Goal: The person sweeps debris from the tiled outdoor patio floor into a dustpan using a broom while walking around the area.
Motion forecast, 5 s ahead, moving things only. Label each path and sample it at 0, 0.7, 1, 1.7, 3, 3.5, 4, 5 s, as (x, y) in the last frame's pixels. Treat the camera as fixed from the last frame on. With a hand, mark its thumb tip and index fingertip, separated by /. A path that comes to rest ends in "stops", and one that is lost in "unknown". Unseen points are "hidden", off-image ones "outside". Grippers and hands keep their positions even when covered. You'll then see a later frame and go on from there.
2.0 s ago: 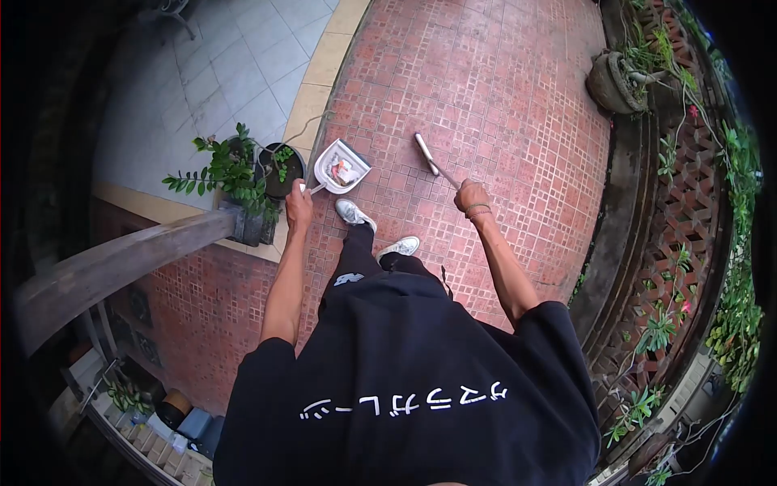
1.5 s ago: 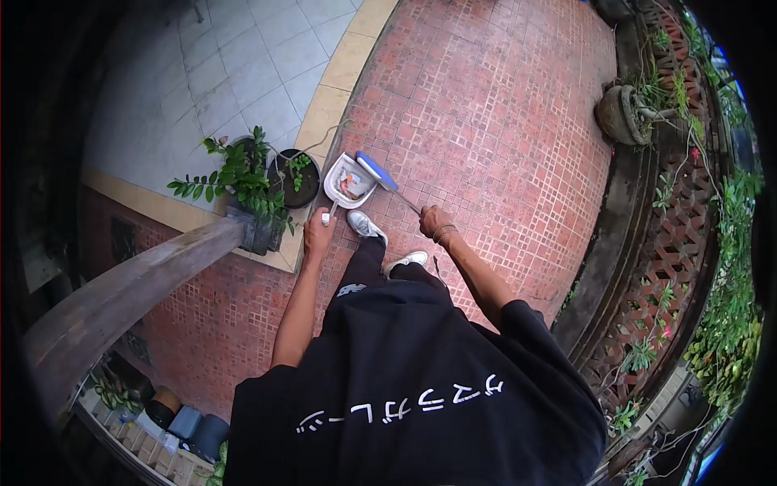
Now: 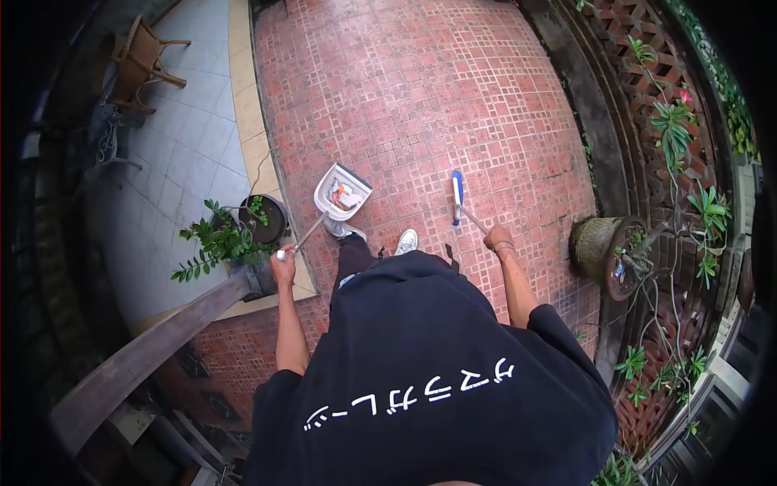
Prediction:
white long-handled dustpan: (341, 194) (330, 250) (310, 272) (279, 311) (320, 322) (324, 364) (292, 384) (286, 381)
blue and white broom: (458, 200) (353, 233) (321, 230) (276, 288) (413, 319) (397, 353) (326, 378) (323, 379)
left hand: (290, 252)/(292, 246) (316, 288)/(317, 283) (302, 312)/(302, 308) (291, 333)/(291, 335) (299, 361)/(301, 361) (296, 394)/(295, 391) (279, 403)/(278, 400) (262, 396)/(262, 394)
right hand: (490, 236)/(494, 233) (427, 233)/(433, 230) (389, 228)/(397, 222) (319, 273)/(324, 268) (445, 358)/(452, 354) (423, 379)/(428, 374) (349, 399)/(353, 397) (341, 404)/(345, 400)

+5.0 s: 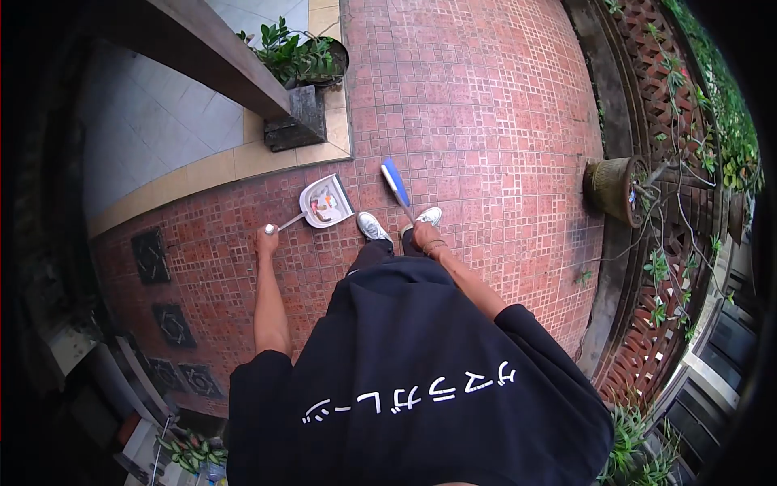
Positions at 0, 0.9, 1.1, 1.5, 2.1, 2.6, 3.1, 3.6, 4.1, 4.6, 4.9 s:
white long-handled dustpan: (324, 203) (382, 186) (405, 181) (468, 171) (482, 172) (472, 173) (463, 173) (464, 168) (507, 99) (518, 82) (518, 77)
blue and white broom: (397, 185) (509, 183) (529, 193) (550, 180) (548, 161) (518, 150) (518, 130) (508, 152) (579, 129) (532, 82) (564, 84)
left hand: (276, 227)/(276, 226) (324, 195)/(324, 195) (347, 190)/(347, 189) (423, 192)/(422, 190) (447, 190)/(438, 191) (431, 195)/(423, 198) (422, 202)/(412, 209) (416, 190)/(406, 195) (447, 117)/(444, 117) (489, 78)/(480, 77) (497, 76)/(489, 76)
right hand: (414, 227)/(417, 226) (530, 238)/(534, 242) (547, 239)/(550, 242) (545, 222)/(544, 223) (571, 217)/(570, 219) (537, 201)/(536, 206) (542, 179)/(541, 182) (563, 198)/(564, 199) (598, 176)/(600, 180) (567, 131)/(567, 135) (596, 135)/(597, 140)

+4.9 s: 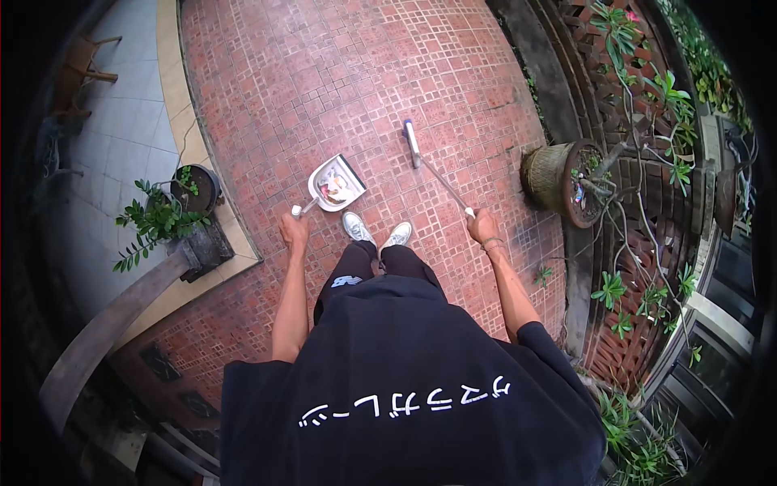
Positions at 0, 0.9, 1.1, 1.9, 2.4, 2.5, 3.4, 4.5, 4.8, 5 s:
white long-handled dustpan: (335, 185) (379, 149) (405, 132) (412, 104) (406, 26) (401, 17) outside (468, 10) (463, 12) (466, 21)
blue and white broom: (413, 146) (445, 129) (512, 111) (464, 95) (491, 55) (457, 32) (556, 47) (529, 46) (497, 95) (447, 126)
left hand: (301, 213)/(294, 216) (329, 197)/(326, 193) (360, 164)/(355, 164) (355, 123)/(350, 122) (360, 33)/(355, 35) (362, 18)/(354, 22) outside outside outside outside
right hand: (469, 214)/(475, 216) (518, 187)/(520, 188) (534, 164)/(535, 166) (526, 147)/(528, 149) (502, 96)/(503, 100) (476, 70)/(476, 74) (547, 66)/(549, 71) (505, 69)/(500, 75) (428, 96)/(419, 99) (381, 105)/(371, 112)

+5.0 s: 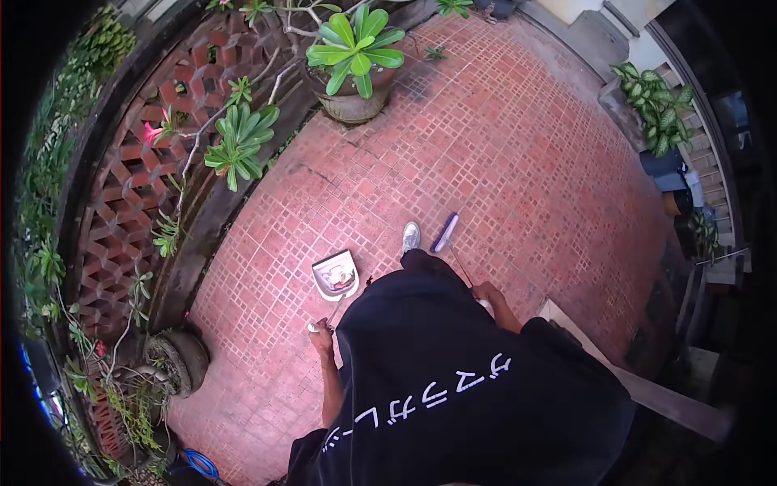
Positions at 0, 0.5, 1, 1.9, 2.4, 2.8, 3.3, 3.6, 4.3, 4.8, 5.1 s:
white long-handled dustpan: (335, 277) (413, 214) (501, 167) (553, 113) (563, 75) (550, 49) (522, 19) outside outside outside outside
blue and white broom: (446, 233) (518, 279) (557, 264) hidden hidden hidden (576, 44) (539, 6) outside outside outside
left hand: (322, 319)/(325, 318) (383, 247)/(385, 250) (468, 178)/(466, 182) (537, 113)/(534, 116) (553, 77)/(552, 79) (554, 63)/(552, 66) (526, 26)/(524, 28) (514, 5)/(512, 6) outside stops
right hand: (470, 292)/(474, 294) (519, 320)/(518, 321) (557, 315)/(555, 312) (618, 219)/(615, 220) (622, 158)/(621, 159) (621, 114)/(621, 115) (586, 58)/(588, 60) (563, 26)/(564, 27) outside outside outside

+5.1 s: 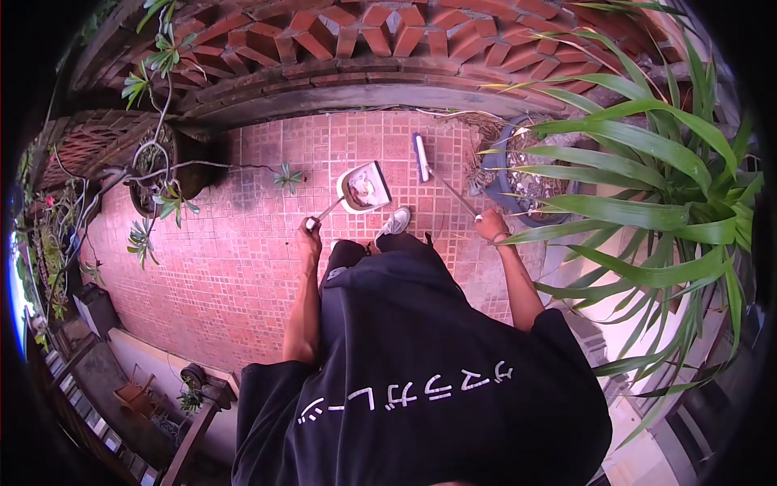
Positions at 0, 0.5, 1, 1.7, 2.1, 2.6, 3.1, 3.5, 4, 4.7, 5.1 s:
white long-handled dustpan: (363, 188) (330, 150) (273, 134) (250, 141) (250, 149) (238, 181) (233, 238) (207, 274) (193, 282) (184, 293) (188, 291)
blue and white broom: (421, 159) (406, 135) (347, 114) (289, 120) (269, 142) (317, 185) (359, 220) (320, 244) (203, 275) (210, 282) (189, 286)
left hand: (318, 223)/(317, 221) (290, 178)/(288, 176) (242, 161)/(239, 159) (237, 167)/(236, 167) (243, 175)/(243, 175) (231, 216)/(232, 213) (198, 291)/(199, 284) (189, 304)/(189, 299) (186, 293)/(187, 289) (172, 310)/(174, 306) (176, 313)/(177, 309)
right hand: (477, 220)/(482, 221) (417, 181)/(420, 181) (370, 165)/(376, 164) (334, 159)/(343, 156) (312, 177)/(318, 176) (380, 232)/(383, 239) (406, 273)/(409, 276) (344, 284)/(354, 280) (244, 304)/(249, 299) (229, 319)/(235, 317) (226, 321)/(230, 317)

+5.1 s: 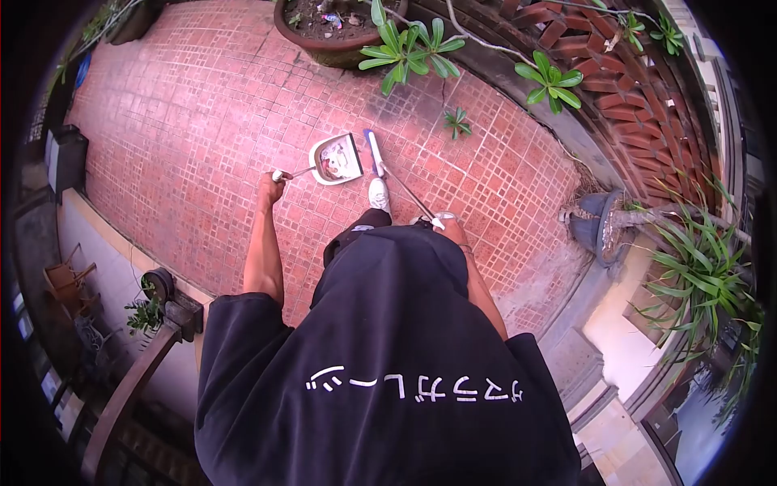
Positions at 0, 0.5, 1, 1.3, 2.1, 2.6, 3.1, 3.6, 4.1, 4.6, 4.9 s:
white long-handled dustpan: (335, 160) (327, 170) (315, 183) (306, 184) (261, 166) (247, 156) (256, 170) (240, 196) (216, 240) (218, 245) (222, 242)
blue and white broom: (375, 154) (434, 173) (409, 215) (348, 203) (320, 101) (275, 128) (267, 157) (322, 163) (261, 196) (224, 231) (284, 236)
left hand: (280, 181)/(288, 177) (270, 181)/(270, 175) (253, 186)/(253, 184) (261, 191)/(258, 190) (238, 187)/(237, 185) (245, 191)/(246, 186) (245, 195)/(244, 192) (191, 241)/(194, 235) (191, 262)/(191, 260) (194, 271)/(195, 272) (196, 261)/(197, 260)
right hand: (438, 227)/(440, 224) (456, 242)/(459, 240) (419, 270)/(425, 271) (380, 261)/(387, 256) (358, 158)/(363, 157) (340, 188)/(342, 182) (330, 196)/(335, 191) (365, 231)/(371, 225) (288, 252)/(293, 248) (286, 295)/(294, 291) (318, 314)/(329, 314)

